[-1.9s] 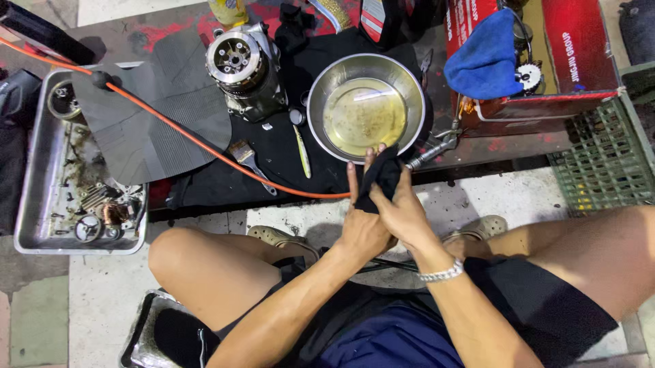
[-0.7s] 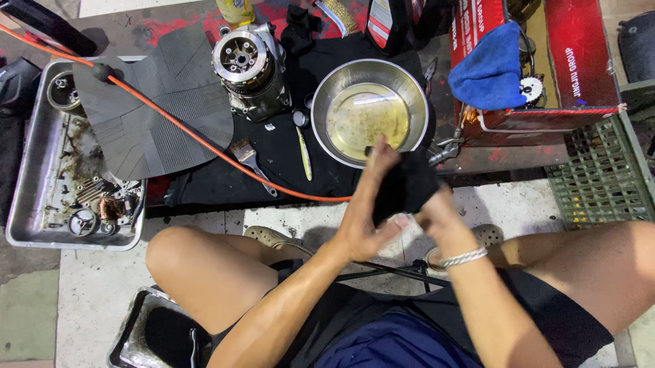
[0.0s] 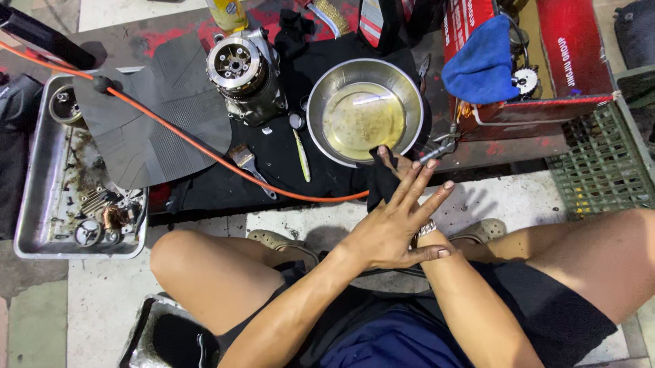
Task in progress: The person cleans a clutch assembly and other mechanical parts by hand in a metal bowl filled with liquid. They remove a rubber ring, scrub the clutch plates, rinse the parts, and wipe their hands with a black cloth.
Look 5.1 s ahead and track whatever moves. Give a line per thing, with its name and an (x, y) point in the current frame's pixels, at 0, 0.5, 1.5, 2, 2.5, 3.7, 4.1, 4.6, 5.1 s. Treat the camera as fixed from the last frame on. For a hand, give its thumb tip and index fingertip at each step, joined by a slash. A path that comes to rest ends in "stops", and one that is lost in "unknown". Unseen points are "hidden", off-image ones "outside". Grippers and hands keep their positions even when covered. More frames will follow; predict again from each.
small black rag: (383, 180) (449, 202) (436, 207) (426, 202) (322, 162) (289, 151) stops
crumpled black cloth: (293, 31) (293, 31) (293, 31) (293, 31) (293, 31) (293, 31) (294, 59) (350, 107) (305, 34)
left hand: (449, 257)/(452, 184) (418, 248)/(415, 221) (408, 255)/(416, 230) (427, 243)/(435, 215) (308, 133)/(316, 154) (314, 100)/(307, 95) (302, 62)/(297, 62) (330, 85)/(318, 54) (287, 24)/(280, 7)
right hand: (382, 174)/(382, 163) (419, 182)/(412, 185) (417, 189)/(410, 180) (415, 171)/(407, 169) (395, 178)/(340, 187) (406, 128)/(349, 124) (422, 181)/(370, 179) (406, 189)/(397, 162) (383, 211)/(390, 202)

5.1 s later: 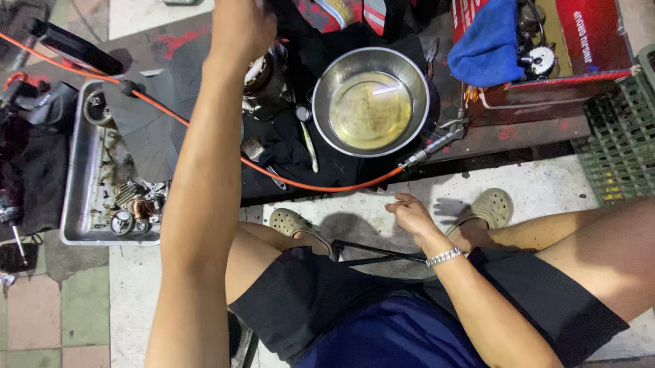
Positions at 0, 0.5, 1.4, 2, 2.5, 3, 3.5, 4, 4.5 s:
crumpled black cloth: (291, 22) (317, 57) stops
large black cloth with a long flap: (365, 172) (376, 196) (390, 262) (396, 320) (376, 320) (387, 299) (430, 274) (423, 276) (424, 289)
left hand: (272, 13)/outside (343, 243)/(333, 235) (356, 220)/(350, 220) (365, 210)/(376, 204) (369, 208)/(387, 204) (331, 190)/(356, 166) (377, 196)/(380, 171) (344, 191)/(337, 171) (385, 205)/(384, 171)
right hand: (387, 205)/(396, 195) (369, 218)/(380, 211) (402, 191)/(378, 201) (383, 212)/(384, 196) (378, 197)/(378, 202) (393, 201)/(385, 189) (378, 200)/(374, 205) (411, 185)/(393, 183) (383, 199)/(378, 191)

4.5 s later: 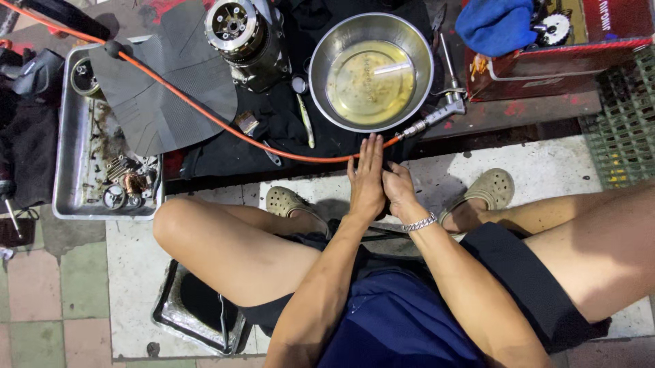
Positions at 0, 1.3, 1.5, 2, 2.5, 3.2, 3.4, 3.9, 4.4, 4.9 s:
large black cloth with a long flap: (388, 179) (363, 214) (363, 219) (363, 218) (376, 210) (391, 219) (395, 219) (401, 214) (405, 231) (410, 231)
left hand: (380, 173)/(378, 137) (362, 216)/(358, 199) (361, 261)/(359, 226) (340, 254)/(355, 201) (369, 210)/(364, 203) (358, 208)/(367, 181) (374, 194)/(372, 179) (373, 211)/(385, 210) (380, 223)/(397, 219) (395, 226)/(416, 217)
right hand: (379, 170)/(375, 163) (405, 143)/(377, 151) (414, 143)/(376, 156) (491, 168)/(421, 150) (383, 223)/(388, 212) (414, 203)/(396, 191) (418, 218)/(391, 177) (415, 195)/(397, 166) (407, 198)/(392, 177) (383, 199)/(373, 191)

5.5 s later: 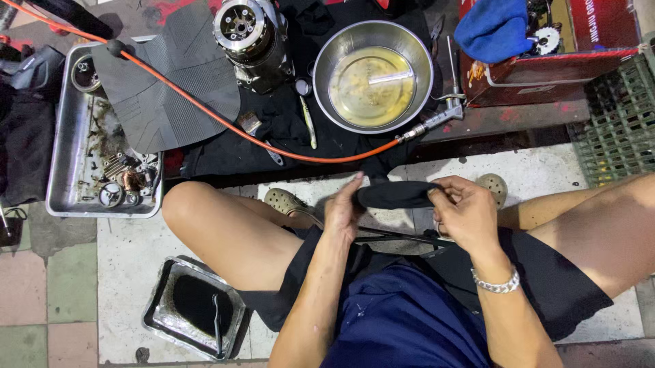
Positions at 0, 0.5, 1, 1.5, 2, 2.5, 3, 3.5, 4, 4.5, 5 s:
large black cloth with a long flap: (395, 194) (407, 185) (424, 181) (399, 173) (397, 161) (392, 184) (403, 208) (383, 180) (387, 178) (393, 176) (385, 179)
left hand: (359, 181)/(362, 181) (394, 196)/(389, 161) (429, 186)/(428, 151) (426, 181)/(427, 150) (405, 164)/(406, 137) (421, 195)/(396, 199) (392, 239)/(394, 226) (372, 160)/(384, 165) (385, 148)/(389, 163) (398, 165)/(400, 156) (378, 143)/(383, 151)
right hand: (434, 192)/(430, 189) (431, 171)/(428, 180) (449, 144)/(407, 130) (426, 170)/(407, 148) (446, 165)/(388, 157) (433, 175)/(391, 158) (425, 255)/(411, 245) (401, 191)/(408, 154) (384, 168)/(395, 128) (397, 160)/(435, 121) (391, 168)/(410, 126)

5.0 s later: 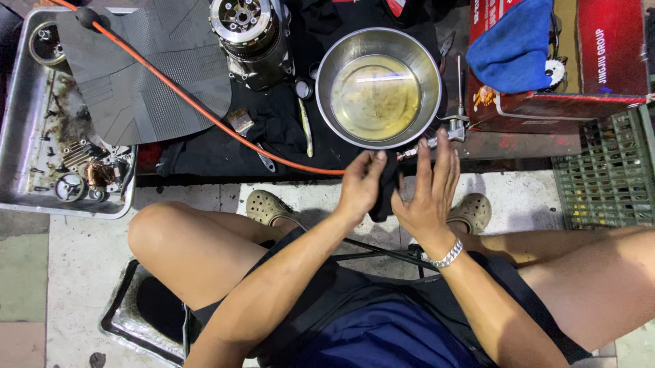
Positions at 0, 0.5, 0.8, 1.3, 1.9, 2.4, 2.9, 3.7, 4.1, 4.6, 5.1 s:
large black cloth with a long flap: (385, 189) (381, 181) (365, 197) (355, 172) (383, 184) (379, 180) (372, 182) (369, 182) (370, 167) (373, 181) (385, 182)
left hand: (382, 151)/(385, 159) (389, 160)/(381, 154) (382, 166)/(378, 170) (361, 126)/(370, 134) (389, 167)/(386, 174) (382, 163)/(380, 151) (368, 150)/(377, 149) (379, 163)/(385, 159) (363, 139)/(378, 136) (373, 143)/(375, 143) (384, 167)/(386, 157)
right hand: (395, 181)/(424, 141) (373, 216)/(387, 178) (372, 222)/(374, 202) (373, 215)/(376, 167) (374, 216)/(394, 160) (372, 217)/(389, 172) (368, 216)/(378, 169) (381, 220)/(384, 201) (452, 170)/(425, 137) (439, 180)/(427, 131) (469, 158)/(447, 123)

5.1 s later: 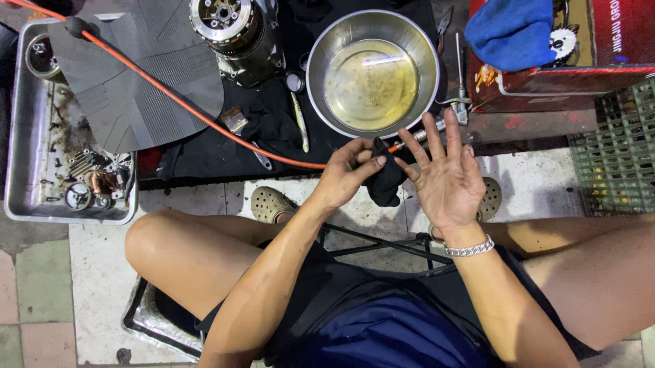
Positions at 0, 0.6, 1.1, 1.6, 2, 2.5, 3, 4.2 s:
large black cloth with a long flap: (384, 176) (375, 190) (375, 186) (373, 182) (369, 168) (384, 179) (402, 189) (390, 187)
left hand: (382, 161)/(384, 150) (389, 186)/(389, 170) (383, 194)/(385, 173) (379, 186)/(381, 171) (376, 158)/(373, 142) (390, 165)/(397, 142) (405, 171)/(398, 159) (398, 170)/(396, 161)
right hand: (469, 148)/(446, 110) (433, 159)/(429, 115) (411, 171)/(419, 120) (418, 175)/(419, 119) (429, 178)/(442, 113) (443, 162)/(433, 116) (406, 155)/(403, 144) (406, 159)/(402, 161)

